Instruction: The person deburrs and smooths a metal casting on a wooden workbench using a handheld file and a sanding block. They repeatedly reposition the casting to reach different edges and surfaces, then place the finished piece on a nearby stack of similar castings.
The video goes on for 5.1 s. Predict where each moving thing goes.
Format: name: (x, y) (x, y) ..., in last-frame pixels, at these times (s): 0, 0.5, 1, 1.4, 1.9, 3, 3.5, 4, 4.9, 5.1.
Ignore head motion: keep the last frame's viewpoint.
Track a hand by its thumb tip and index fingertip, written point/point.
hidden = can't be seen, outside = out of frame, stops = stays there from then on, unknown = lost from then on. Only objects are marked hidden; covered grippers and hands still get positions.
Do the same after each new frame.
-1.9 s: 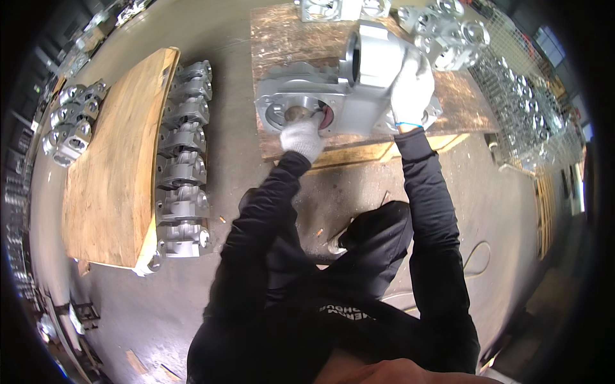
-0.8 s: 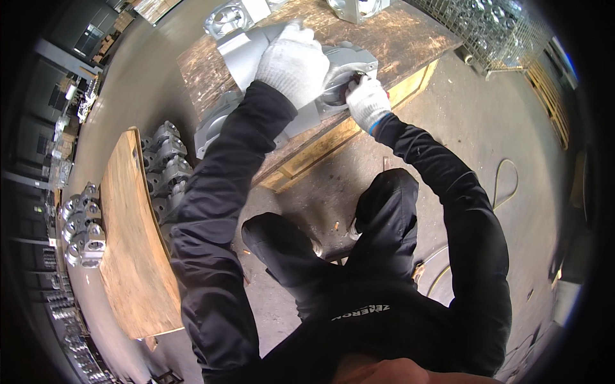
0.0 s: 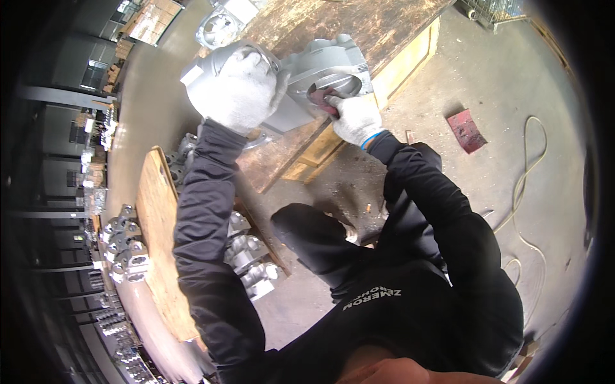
silver metal casting: (286, 88) (282, 87) (272, 96) (272, 96) (272, 97) (271, 92) (271, 92) (278, 83) (271, 101) (273, 98)
red sanding pad: (327, 101) (318, 97) (348, 118) (345, 98) (329, 110) (352, 83) (397, 104) (383, 83) (351, 124) (348, 149)
left hand: (282, 74)/(268, 73) (281, 73)/(270, 71) (336, 116)/(344, 108) (328, 92)/(327, 82) (354, 95)/(352, 89) (355, 96)/(348, 88) (367, 113)/(327, 98) (201, 65)/(184, 71) (182, 65)/(180, 69) (181, 65)/(180, 69)
right hand: (322, 113)/(325, 96) (311, 108)/(313, 96) (352, 103)/(346, 97) (342, 31)/(359, 14) (330, 47)/(328, 33) (394, 61)/(396, 50) (396, 111)/(388, 97) (375, 97)/(370, 79) (364, 139)/(341, 130) (349, 145)/(344, 130)

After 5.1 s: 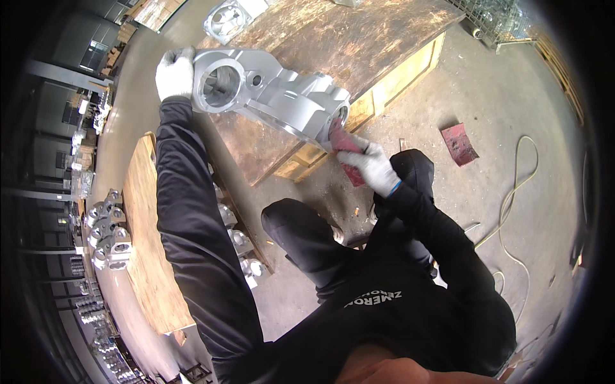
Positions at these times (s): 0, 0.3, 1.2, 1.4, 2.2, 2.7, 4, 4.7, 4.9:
silver metal casting: (274, 94) (272, 93) (273, 99) (270, 80) (271, 94) (256, 112) (248, 119) (251, 122) (252, 125)
red sanding pad: (346, 149) (339, 141) (243, 81) (233, 100) (283, 63) (331, 90) (347, 123) (280, 53) (255, 56)
left hand: (189, 49)/(187, 53) (188, 47)/(186, 52) (200, 44)/(188, 48) (200, 42)/(188, 49) (196, 49)/(190, 53) (183, 64)/(186, 62) (177, 66)/(179, 64) (180, 66)/(181, 65) (181, 70)/(182, 67)
right hand: (347, 145)/(343, 130) (336, 154)/(333, 130) (272, 105)/(243, 90) (230, 111)/(234, 94) (298, 78)/(279, 56) (334, 99)/(333, 96) (356, 135)/(345, 118) (283, 54)/(275, 45) (268, 63)/(251, 56)

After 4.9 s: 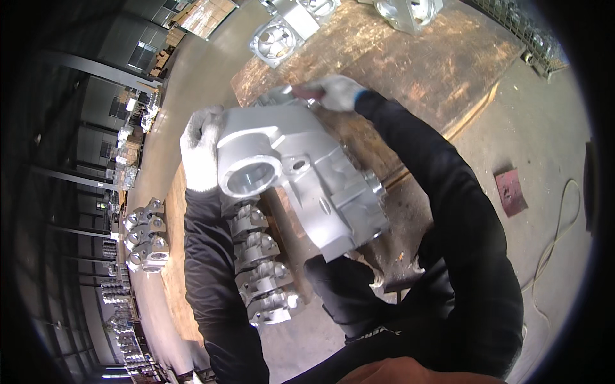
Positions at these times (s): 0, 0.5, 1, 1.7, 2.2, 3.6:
silver metal casting: (303, 173) (300, 174) (311, 178) (292, 186) (281, 166) outside
red sanding pad: (307, 93) (357, 104) (444, 82) (494, 187) hidden hidden
left hand: (221, 119)/(223, 113) (235, 114)/(232, 104) (246, 99)/(241, 93) (268, 110)/(268, 118) (277, 135)/(285, 155) (145, 374)/(158, 373)
right hand: (323, 102)/(303, 91) (343, 102)/(343, 105) (437, 101)/(446, 76) (475, 199)/(482, 195) (326, 189)/(345, 170) (145, 358)/(155, 356)

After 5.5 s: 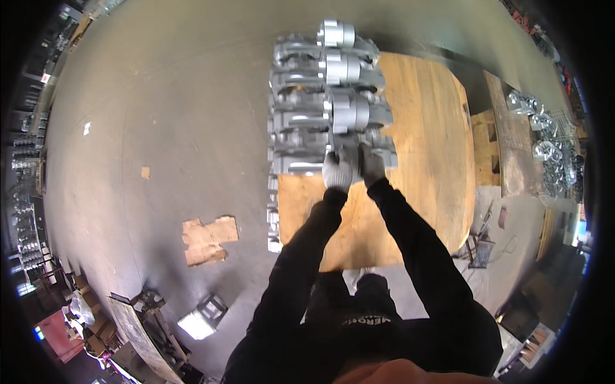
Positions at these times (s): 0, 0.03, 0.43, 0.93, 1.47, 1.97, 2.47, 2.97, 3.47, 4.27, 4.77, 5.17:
silver metal casting: (550, 154) (550, 154) (550, 154) (550, 154) (550, 154) (550, 154) (550, 154) (550, 154) (550, 154) (535, 158) (528, 184) (529, 191)
left hand: (343, 144)/(341, 154) (341, 145)/(340, 154) (344, 149)/(338, 154) (341, 144)/(333, 149) (290, 279)/(283, 283) (399, 262)/(394, 262) (413, 244)/(410, 247) (494, 194)/(490, 193) (467, 198)/(458, 199) (492, 187)/(486, 186) (485, 169)/(482, 166) (530, 187)/(527, 177)
right hand: (358, 152)/(357, 146) (358, 151)/(356, 149) (361, 145)/(356, 155) (355, 149)/(358, 147) (425, 279)/(423, 282) (458, 286)/(459, 288) (470, 296)/(466, 300) (520, 241)/(518, 244) (533, 173)/(530, 177) (536, 164)/(535, 166) (516, 189)/(516, 178) (507, 216)/(507, 214)

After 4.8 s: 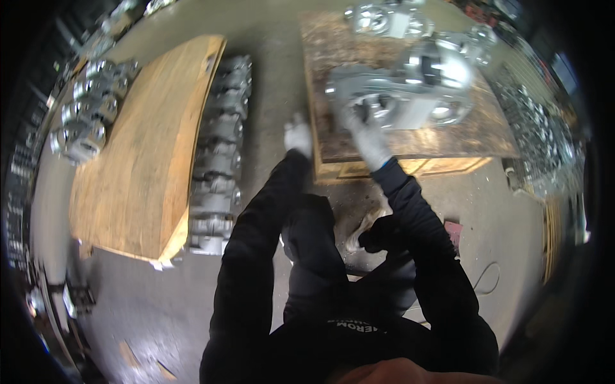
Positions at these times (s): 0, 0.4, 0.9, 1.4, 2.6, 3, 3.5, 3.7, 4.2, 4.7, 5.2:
silver metal casting: (408, 91) (409, 99) (417, 101) (434, 104) (408, 98) (410, 96) (420, 105) (416, 106) (423, 103) (414, 105) (416, 105)
metal hand file: (403, 262) (403, 262) (403, 262) (407, 260) (430, 124) (440, 121) (450, 111) (453, 104) (452, 124) (459, 116) (462, 112)
left hand: (307, 123)/(305, 122) (346, 61)/(328, 50) (382, 15)/outside (389, 23)/(381, 14) (415, 41)/(405, 33) (416, 41)/(402, 33) (457, 72)/(458, 60) (452, 79)/(445, 70) (452, 53)/(441, 38) (431, 41)/(410, 34) (439, 43)/(420, 32)
right hand: (364, 115)/(370, 100) (439, 218)/(443, 215) (374, 284)/(375, 287) (380, 278)/(384, 279) (421, 138)/(431, 120) (429, 140)/(439, 122) (433, 135)/(443, 121) (437, 135)/(449, 120) (438, 141)/(450, 125) (445, 137)/(450, 125) (451, 134)/(454, 122)

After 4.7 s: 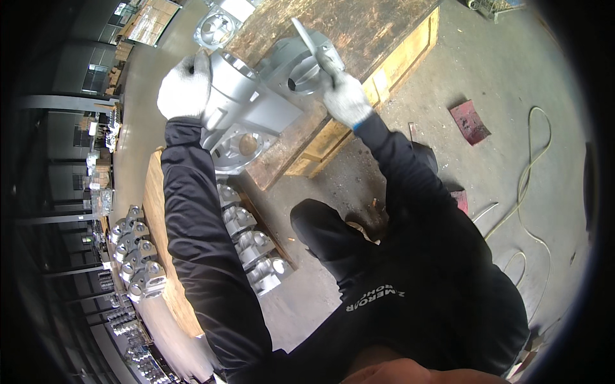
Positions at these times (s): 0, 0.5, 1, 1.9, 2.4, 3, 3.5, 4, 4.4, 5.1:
silver metal casting: (261, 101) (259, 103) (258, 100) (263, 101) (264, 98) (260, 102) (258, 99) (256, 105) (246, 125) (247, 149)
metal hand file: (314, 49) (314, 41) (333, 56) (330, 48) (349, 51) (344, 45) (322, 33) (336, 36) (322, 33) (322, 37)
left hand: (203, 53)/(198, 61) (206, 48)/(195, 54) (260, 58)/(241, 72) (186, 71)/(190, 73) (184, 74)/(191, 76) (186, 74)/(193, 75) (190, 76)/(197, 76) (196, 84)/(200, 85) (214, 138)/(209, 125) (256, 174)/(245, 163)
right hand: (326, 79)/(322, 61) (329, 70)/(323, 53) (343, 71)/(335, 50) (368, 68)/(354, 55) (365, 60)/(357, 53) (362, 57)/(352, 48) (350, 50)/(339, 42) (351, 41)/(343, 34) (344, 37)/(340, 37) (337, 55)/(338, 44)

